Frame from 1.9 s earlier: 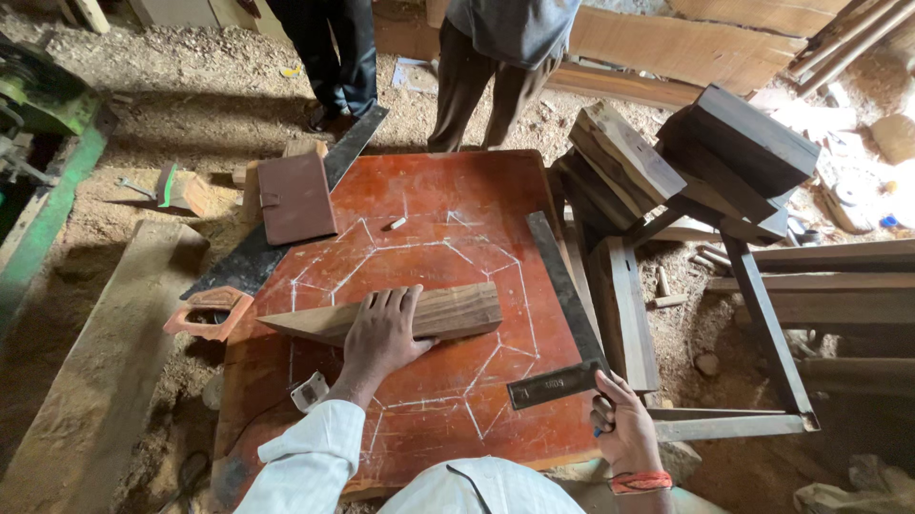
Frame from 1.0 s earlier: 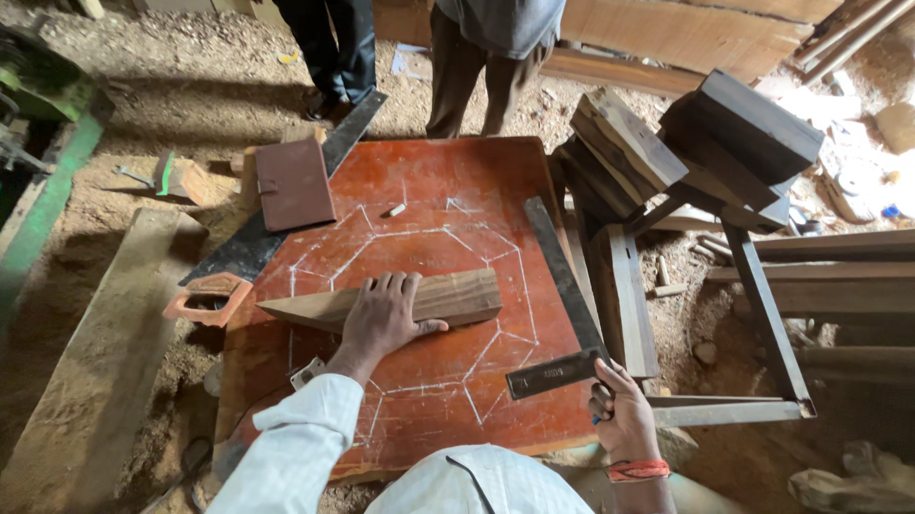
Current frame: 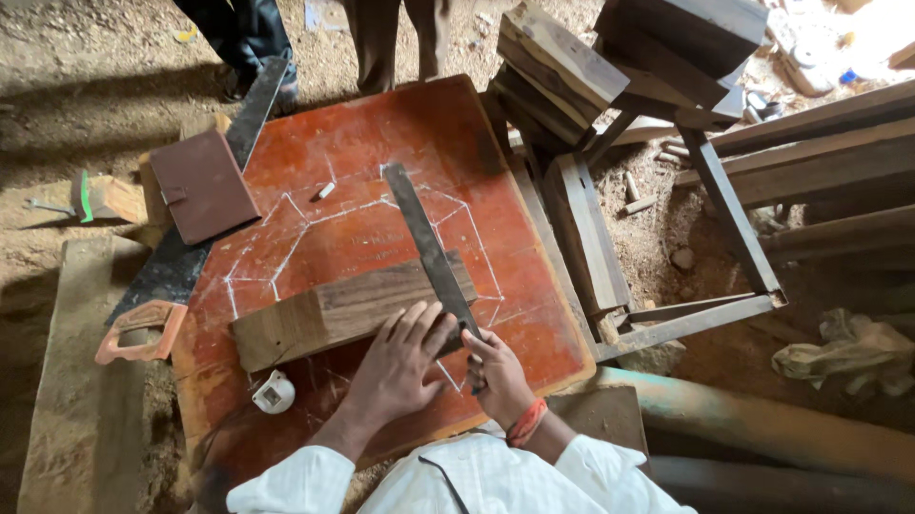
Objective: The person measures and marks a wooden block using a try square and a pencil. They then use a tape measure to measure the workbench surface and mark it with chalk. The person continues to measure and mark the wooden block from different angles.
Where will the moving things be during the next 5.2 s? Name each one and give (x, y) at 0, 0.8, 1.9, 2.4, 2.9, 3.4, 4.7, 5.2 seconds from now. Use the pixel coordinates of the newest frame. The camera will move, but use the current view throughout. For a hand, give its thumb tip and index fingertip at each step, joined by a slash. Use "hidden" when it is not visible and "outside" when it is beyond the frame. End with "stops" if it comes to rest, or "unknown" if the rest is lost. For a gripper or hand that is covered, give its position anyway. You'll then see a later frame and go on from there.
tapered wooden block: (353, 310) (357, 325) (363, 321) (360, 322) (358, 320) (362, 319) (394, 321) (393, 306)
metal try square: (436, 271) (458, 273) (462, 264) (460, 263) (458, 262) (464, 262) (572, 290) (544, 304)
short pencil: (565, 379) (566, 385) (499, 282) (483, 281) (483, 277) (493, 311) hidden hidden
left hand: (439, 368)/(445, 316) (439, 373)/(470, 324) (442, 375)/(473, 329) (445, 374)/(477, 327) (449, 375)/(475, 326) (445, 375)/(478, 325) (404, 362)/(397, 275) (412, 339)/(408, 297)
right hand: (469, 332)/(471, 335) (575, 397)/(562, 362) (495, 283)/(496, 277) (486, 274)/(485, 269) (485, 272)/(487, 274) (499, 311)/(502, 310) (590, 363)/(575, 361) (576, 380)/(560, 374)

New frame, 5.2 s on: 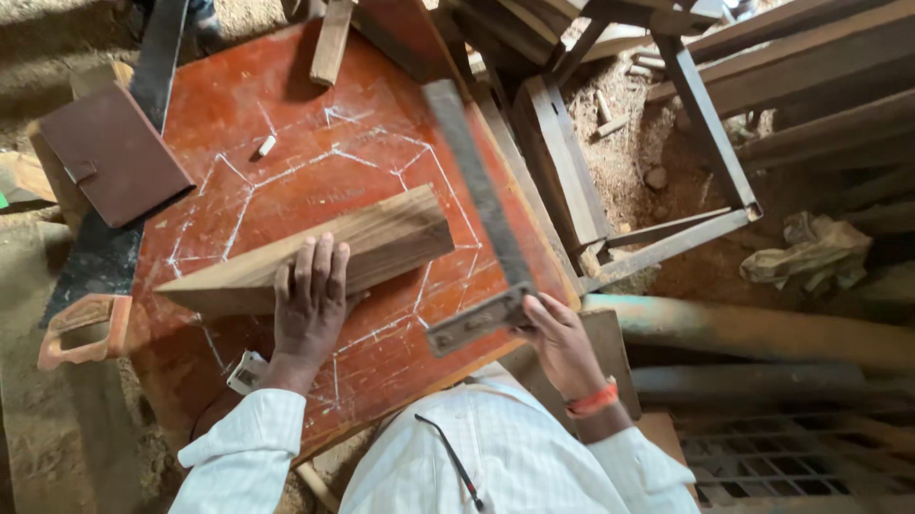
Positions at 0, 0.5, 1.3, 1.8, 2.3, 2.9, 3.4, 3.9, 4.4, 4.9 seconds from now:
tapered wooden block: (329, 257) (347, 276) (333, 282) (332, 281) (330, 284) (324, 285) (326, 285) (321, 290) (326, 289) (329, 297)
metal try square: (493, 228) (421, 219) (429, 205) (427, 202) (425, 205) (421, 203) (419, 202) (412, 199) (415, 195) (417, 205)
short pencil: hidden hidden (516, 272) (486, 264) (477, 262) (468, 265) (466, 260) (449, 236) (447, 222) (480, 277)
left hand: (358, 287)/(341, 246) (374, 308)/(387, 278) (423, 316)/(447, 259) (422, 313)/(447, 258) (417, 316)/(444, 261) (415, 315)/(443, 266) (418, 312)/(444, 261) (416, 315)/(442, 261) (418, 311)/(438, 247) (420, 314)/(445, 260)
right hand: (533, 302)/(517, 299) (457, 291)/(440, 295) (514, 285)/(513, 278) (495, 275)/(489, 257) (484, 271)/(481, 259) (479, 274)/(474, 263) (473, 272)/(472, 263) (456, 243)/(458, 238) (453, 231)/(453, 223) (486, 288)/(473, 290)

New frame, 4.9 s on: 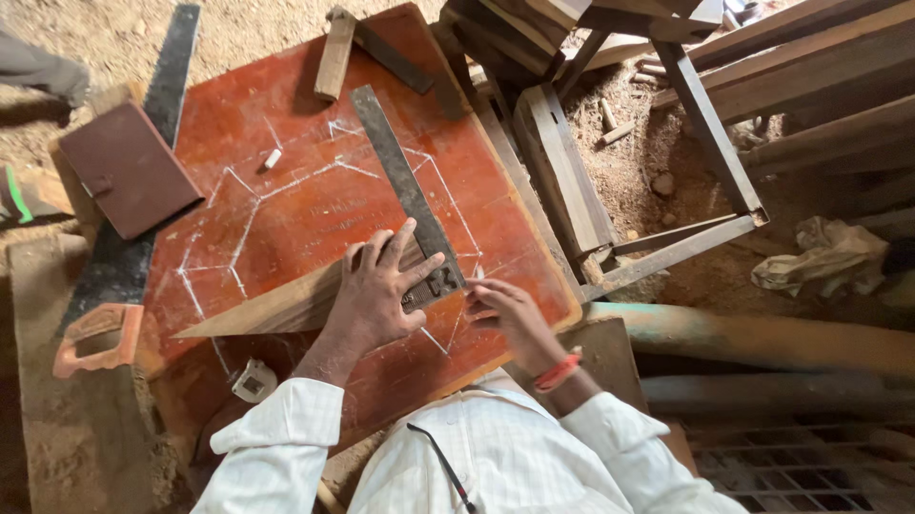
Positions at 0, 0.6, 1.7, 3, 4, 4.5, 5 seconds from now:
tapered wooden block: (326, 296) (321, 269) (323, 290) stops
metal try square: (413, 206) (553, 216) (420, 215) (414, 202) (419, 204) (495, 296) (475, 330)
short pencil: (476, 277) hidden hidden (466, 257) (480, 288) (579, 258) (567, 247)
left hand: (416, 313)/(440, 260) (351, 305)/(341, 244) (414, 319)/(444, 259) (410, 310)/(439, 250) (412, 312)/(439, 252) (431, 332)/(447, 314) (427, 339)/(425, 335)
right hand: (482, 288)/(469, 290) (578, 286)/(568, 287) (451, 289)/(442, 294) (474, 265)/(472, 256) (486, 284)/(480, 282) (594, 264)/(586, 253) (583, 255)/(581, 248)

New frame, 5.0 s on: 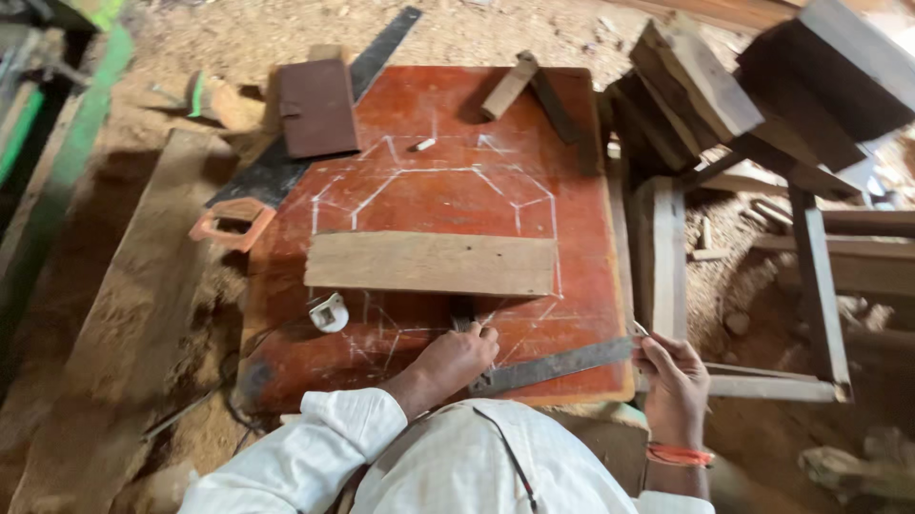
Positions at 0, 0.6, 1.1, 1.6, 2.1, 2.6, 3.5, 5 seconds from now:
tapered wooden block: (432, 264) (432, 264) (393, 258) (497, 223) (505, 220) stops
metal try square: (522, 373) (482, 377) stops
short pencil: (642, 333) hidden hidden hidden (301, 304) (261, 282) (255, 344) (255, 346)
small tape measure: (329, 313) (322, 310) (263, 326) (266, 351) (288, 326) (234, 306) (231, 358) (239, 355)
left hand: (481, 357)/(481, 353) (345, 326)/(331, 303) (264, 325)/(263, 299) (257, 352)/(275, 337) (302, 332)/(308, 318) (242, 305)/(260, 304) (256, 189)/(259, 187) (255, 197)/(260, 197)
right hand: (656, 346)/(656, 339) (611, 311)/(608, 298) (376, 288)/(385, 219) (473, 251)/(488, 189) (291, 346)/(290, 307) (237, 324)/(259, 274) (229, 351)/(242, 348) (235, 355)/(244, 361)

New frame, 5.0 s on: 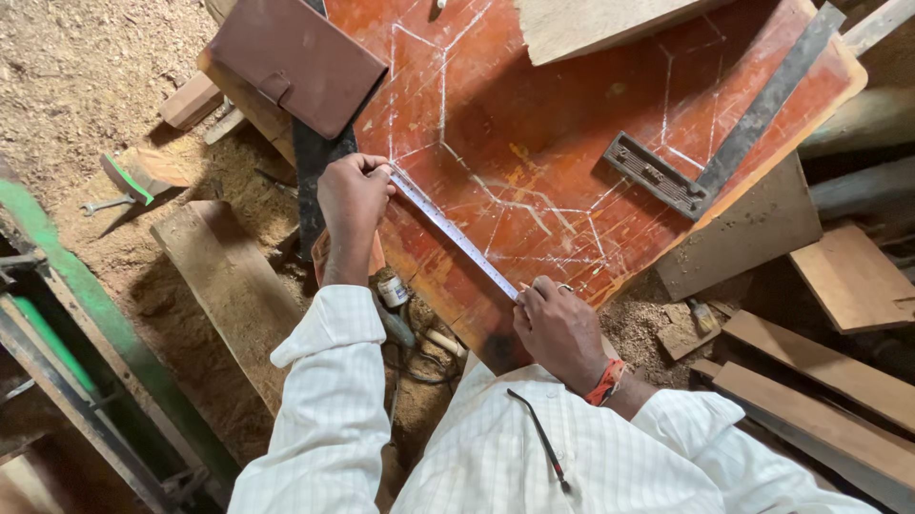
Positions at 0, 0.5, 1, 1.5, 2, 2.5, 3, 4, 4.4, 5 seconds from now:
short pencil: (525, 288) (527, 286) (499, 149) outside hidden hidden hidden hidden hidden hidden
small tape measure: (523, 304) (524, 304) (509, 281) (443, 280) (536, 337) (463, 288) (395, 241) (396, 213) stops
brown leather notebook: (297, 57) (297, 57) (297, 57) (297, 57) (306, 34) outside outside outside stops
left hand: (386, 168)/(386, 166) (386, 163)/(386, 163) (489, 247)/(495, 244) (451, 268)/(450, 268) (501, 311)/(512, 308) (443, 241)/(437, 248) (401, 208)/(398, 210) (392, 205)/(393, 206) stops
right hand: (517, 308)/(528, 307) (520, 305)/(532, 303) (504, 290)/(510, 277) (473, 52)/(466, 7) (330, 63)/(359, 6) outside outside (394, 38)/(392, 39) stops

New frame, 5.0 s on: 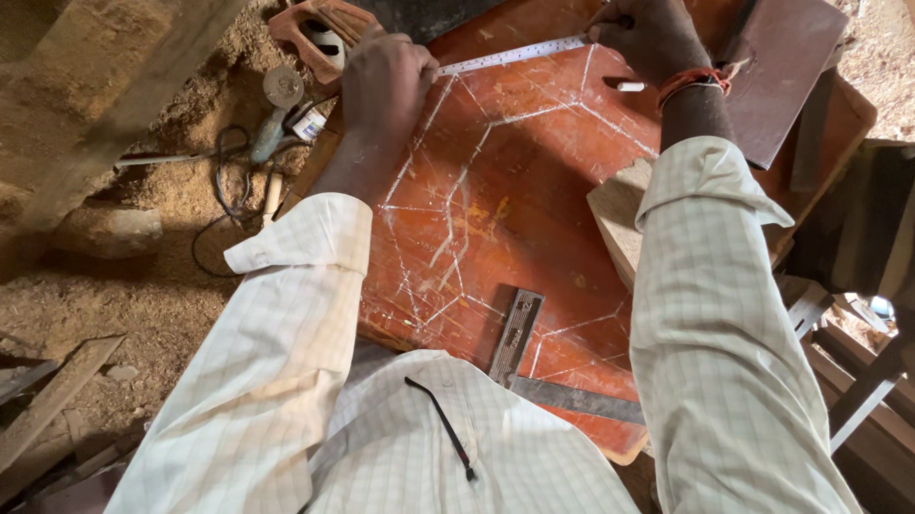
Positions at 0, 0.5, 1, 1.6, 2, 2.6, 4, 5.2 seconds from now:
small tape measure: (425, 74) (423, 72) (424, 71) (422, 70) (422, 67) (421, 64) (399, 108) (381, 246)
left hand: (428, 66)/(428, 68) (420, 63)/(427, 73) (423, 61)/(426, 74) (422, 63)/(427, 66) (429, 65)/(426, 59) (426, 63)/(426, 57) (402, 95)/(403, 96) (382, 202)/(378, 199)
right hand: (597, 34)/(597, 25) (594, 33)/(594, 24) (595, 33)/(595, 26) (597, 32)/(597, 27) (609, 34)/(604, 24) (611, 41)/(604, 26) (583, 19)/(580, 13) (473, 60)/(466, 57)

